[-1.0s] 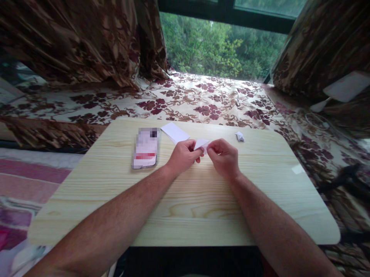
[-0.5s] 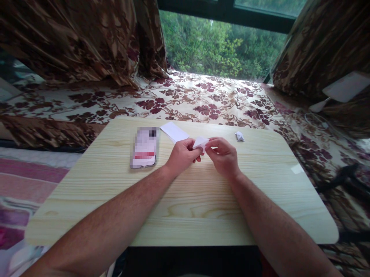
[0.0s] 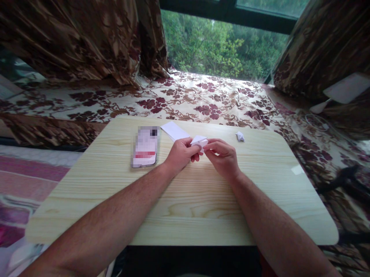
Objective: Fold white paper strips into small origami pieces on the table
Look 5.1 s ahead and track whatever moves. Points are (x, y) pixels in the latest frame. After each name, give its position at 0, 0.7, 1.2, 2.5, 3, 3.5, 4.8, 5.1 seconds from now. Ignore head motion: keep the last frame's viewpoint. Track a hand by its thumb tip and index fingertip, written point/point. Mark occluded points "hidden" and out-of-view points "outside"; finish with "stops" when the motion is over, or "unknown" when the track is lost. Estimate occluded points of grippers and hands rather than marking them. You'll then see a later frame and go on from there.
right hand: (207, 151)/(204, 150) (207, 151)/(202, 150) (209, 145)/(209, 143) (206, 147)/(208, 153) stops

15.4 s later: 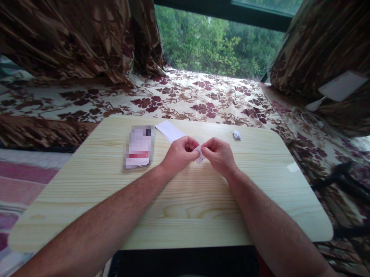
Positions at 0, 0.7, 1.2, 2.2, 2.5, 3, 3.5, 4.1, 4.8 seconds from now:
left hand: (201, 153)/(199, 147) (202, 153)/(199, 147) (202, 151)/(199, 150) (200, 147)/(197, 150) stops

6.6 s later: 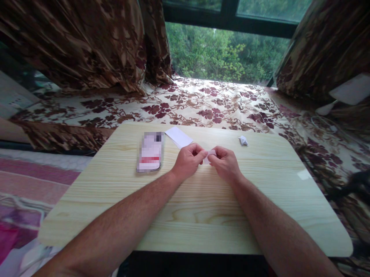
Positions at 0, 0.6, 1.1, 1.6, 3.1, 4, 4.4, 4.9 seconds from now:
folded white origami paper: (209, 156) (209, 156) (209, 156) (209, 156) (204, 144) (203, 149) stops
right hand: (210, 156)/(211, 160) (210, 157)/(210, 160) (210, 156)/(211, 160) (209, 158)/(212, 161) (213, 149)/(215, 151) (212, 154)/(209, 154) (210, 156)/(205, 156) (210, 156)/(205, 155)

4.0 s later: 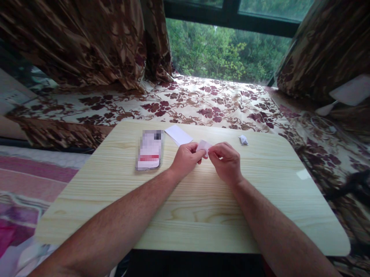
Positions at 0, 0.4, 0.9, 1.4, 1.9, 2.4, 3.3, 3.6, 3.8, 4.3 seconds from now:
left hand: (206, 152)/(206, 156) (204, 150)/(204, 155) (204, 147)/(203, 154) (208, 149)/(204, 156) (209, 149)/(204, 156) (208, 151)/(206, 155) (210, 154)/(208, 147) stops

